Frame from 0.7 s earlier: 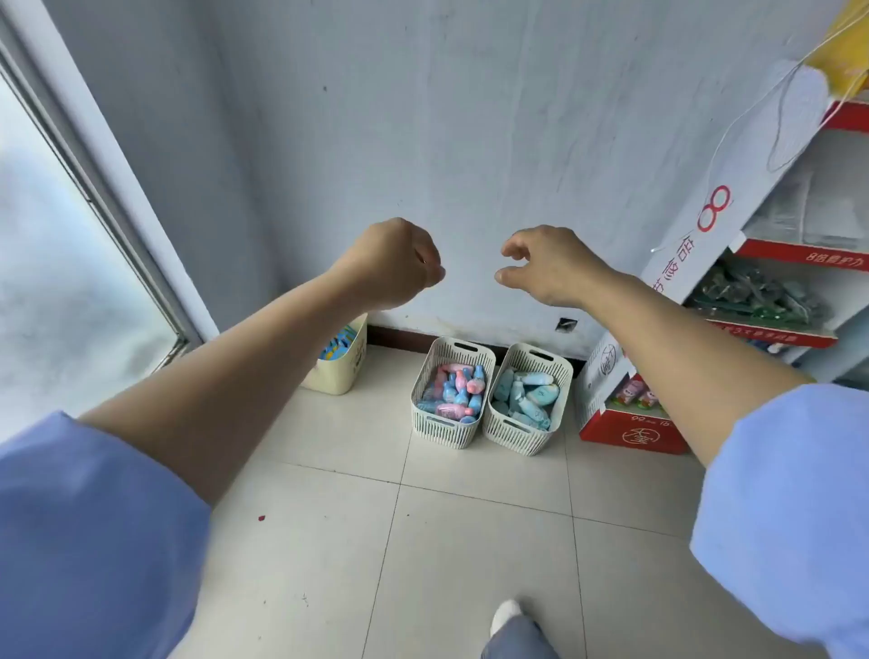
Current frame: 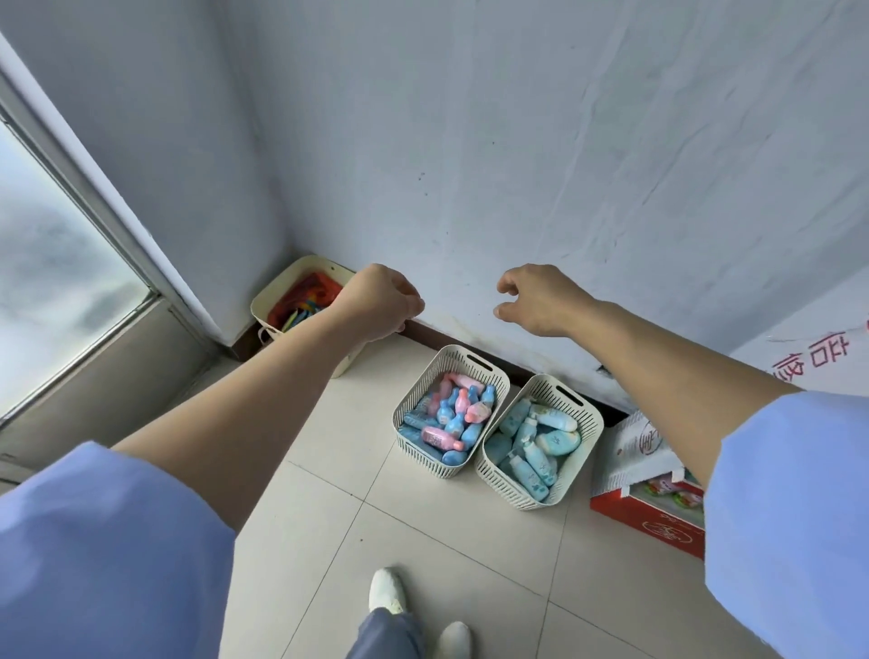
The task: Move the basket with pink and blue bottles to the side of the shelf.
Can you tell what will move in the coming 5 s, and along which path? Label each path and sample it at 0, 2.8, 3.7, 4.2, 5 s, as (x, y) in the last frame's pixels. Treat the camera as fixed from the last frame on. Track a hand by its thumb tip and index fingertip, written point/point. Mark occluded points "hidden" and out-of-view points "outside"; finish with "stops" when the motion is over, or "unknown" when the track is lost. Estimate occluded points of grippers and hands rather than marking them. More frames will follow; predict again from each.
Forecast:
white slotted basket with pink and blue bottles: (449, 410) (389, 460) (484, 467) outside outside
small blue bottle: hidden (383, 460) (474, 461) outside outside
small blue bottle: hidden (358, 453) (432, 434) (704, 596) outside
small pink bottle: hidden (405, 462) (517, 488) outside outside
small pink bottle: (441, 439) (357, 485) (411, 487) (672, 643) outside
left hand: (418, 303)/(422, 308) (326, 477)/(328, 479) (381, 432)/(382, 426) (682, 553)/(711, 588) outside
right hand: (495, 307)/(500, 284) (436, 431)/(441, 434) (595, 445)/(600, 458) outside outside

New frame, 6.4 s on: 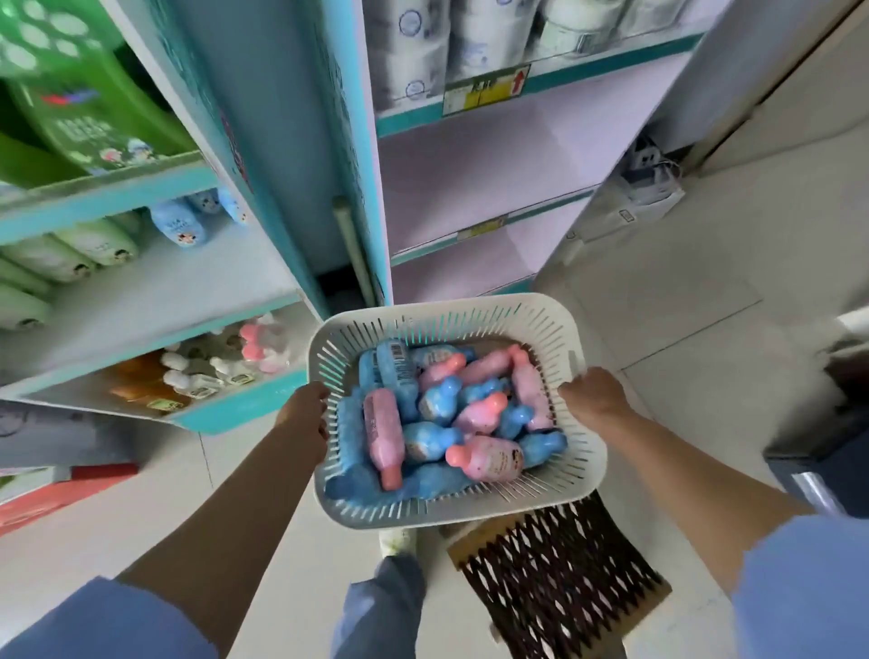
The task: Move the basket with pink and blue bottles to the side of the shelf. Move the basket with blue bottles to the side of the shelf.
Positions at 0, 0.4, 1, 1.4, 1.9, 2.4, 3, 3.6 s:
white slotted basket with pink and blue bottles: (454, 410) (474, 388) (470, 384) (471, 382) (471, 382) (471, 382) (471, 382) hidden
small blue bottle: (440, 401) (462, 382) (462, 379) (460, 380) (460, 380) (460, 380) hidden hidden
small blue bottle: (398, 376) (429, 372) (435, 373) (431, 372) (431, 372) (431, 372) hidden hidden
small pink bottle: (479, 414) (493, 385) (485, 381) (485, 382) (485, 382) (485, 382) hidden hidden
small pink bottle: (384, 435) (429, 414) (437, 405) (435, 405) (435, 405) (435, 405) hidden hidden
left hand: (329, 393)/(322, 401) (387, 394)/(388, 399) (411, 390)/(411, 393) (423, 373)/(416, 381) (419, 309)/(411, 282) outside unknown
right hand: (562, 385)/(572, 394) (539, 352)/(548, 358) (520, 363)/(523, 362) (506, 343)/(513, 338) (492, 286)/(490, 239) (360, 471)/(301, 246) unknown

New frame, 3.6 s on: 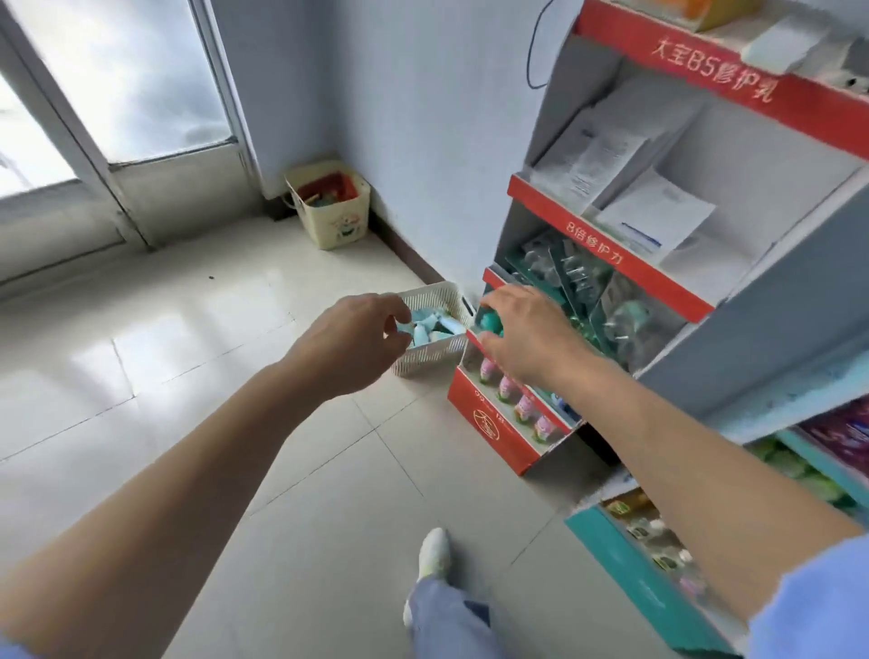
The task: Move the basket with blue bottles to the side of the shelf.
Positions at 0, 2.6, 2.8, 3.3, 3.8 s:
white slotted basket with light blue bottles: (430, 329) (380, 327) (378, 327) (362, 322) (344, 252)
left hand: (407, 325)/(410, 311) (332, 318)/(335, 320) (328, 314)/(334, 313) (308, 309)/(310, 310) (277, 219)/(279, 229)
right hand: (479, 328)/(482, 300) (420, 318)/(435, 315) (414, 317)/(418, 321) (403, 303)/(407, 305) (393, 235)/(397, 238)

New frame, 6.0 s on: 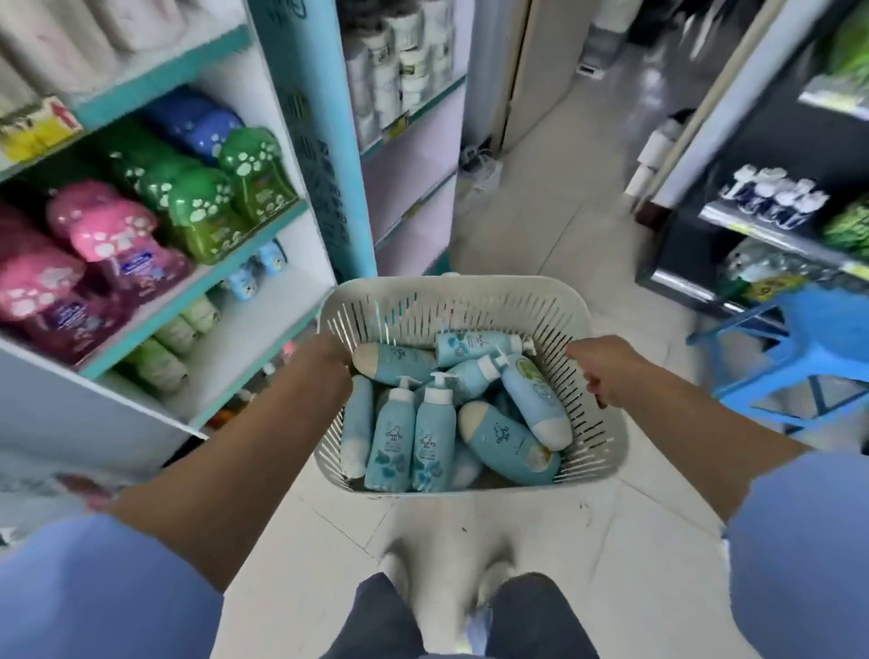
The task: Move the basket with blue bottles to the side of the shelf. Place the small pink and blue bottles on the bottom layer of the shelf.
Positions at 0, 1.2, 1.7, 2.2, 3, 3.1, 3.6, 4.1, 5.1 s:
white slotted basket with light blue bottles: (467, 387) (655, 233) (645, 197) (586, 191) (509, 253) (506, 257) stops
right hand: (570, 354)/(576, 364) (734, 181)/(740, 185) (701, 139)/(702, 145) (608, 149)/(611, 162) (519, 215)/(526, 223) (516, 220)/(523, 228) (510, 209)/(508, 210) (534, 115)/(522, 118) (545, 58)/(530, 64)

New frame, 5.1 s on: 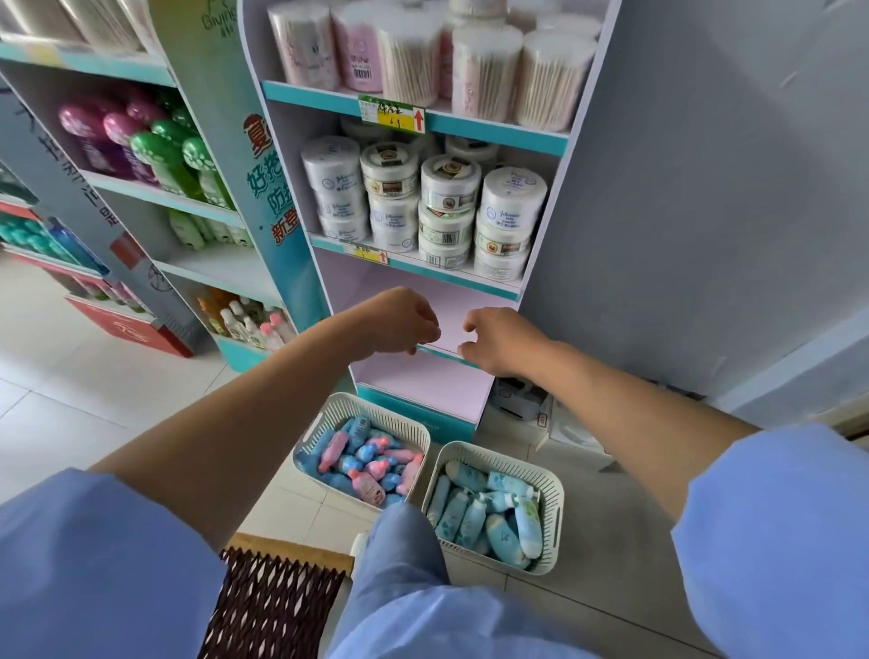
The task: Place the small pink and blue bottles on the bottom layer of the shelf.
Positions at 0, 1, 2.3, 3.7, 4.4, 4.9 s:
small blue bottle: (366, 453) (366, 453) (366, 453) (382, 427) (386, 403) (392, 354)
small blue bottle: (357, 433) (357, 433) (357, 433) (356, 444) (359, 404) (361, 368)
left hand: (434, 330)/(435, 334) (348, 351)/(351, 355) (341, 430)/(343, 429) (360, 437)/(364, 436) (355, 413)/(364, 403) (357, 377)/(364, 364)
right hand: (463, 343)/(470, 332) (374, 370)/(379, 368) (375, 450)/(374, 449) (385, 422)/(385, 415) (393, 397)/(390, 390) (393, 351)/(394, 342)

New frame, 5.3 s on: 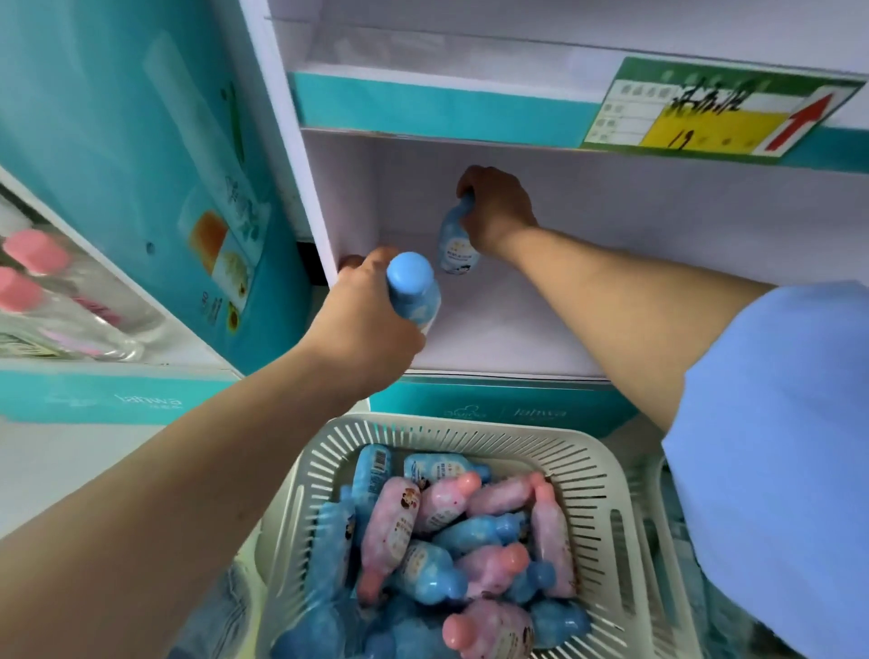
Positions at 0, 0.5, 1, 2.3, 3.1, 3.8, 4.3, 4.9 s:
small blue bottle: (459, 238) (479, 230) (490, 245) stops
small blue bottle: (414, 295) (432, 286) (441, 297) (428, 225) stops
small pink bottle: (490, 568) (490, 568) (490, 568) (490, 568) (484, 569) (525, 471) (517, 460) (629, 341)
small pink bottle: (388, 535) (388, 535) (388, 535) (388, 535) (388, 535) (395, 542) (382, 538) (526, 419)
left hand: (425, 327)/(421, 277) (445, 306)/(443, 252) (451, 284)/(436, 238) (420, 376)/(434, 370) (414, 538)/(427, 517) (394, 538)/(421, 528) (383, 547)/(416, 519) (580, 407)/(519, 381)
right hand: (473, 201)/(464, 189) (493, 192)/(484, 180) (425, 231)/(428, 234) (474, 315)/(463, 303) (504, 567)/(508, 551) (539, 461)/(522, 442) (527, 439)/(516, 424) (650, 306)/(658, 298)

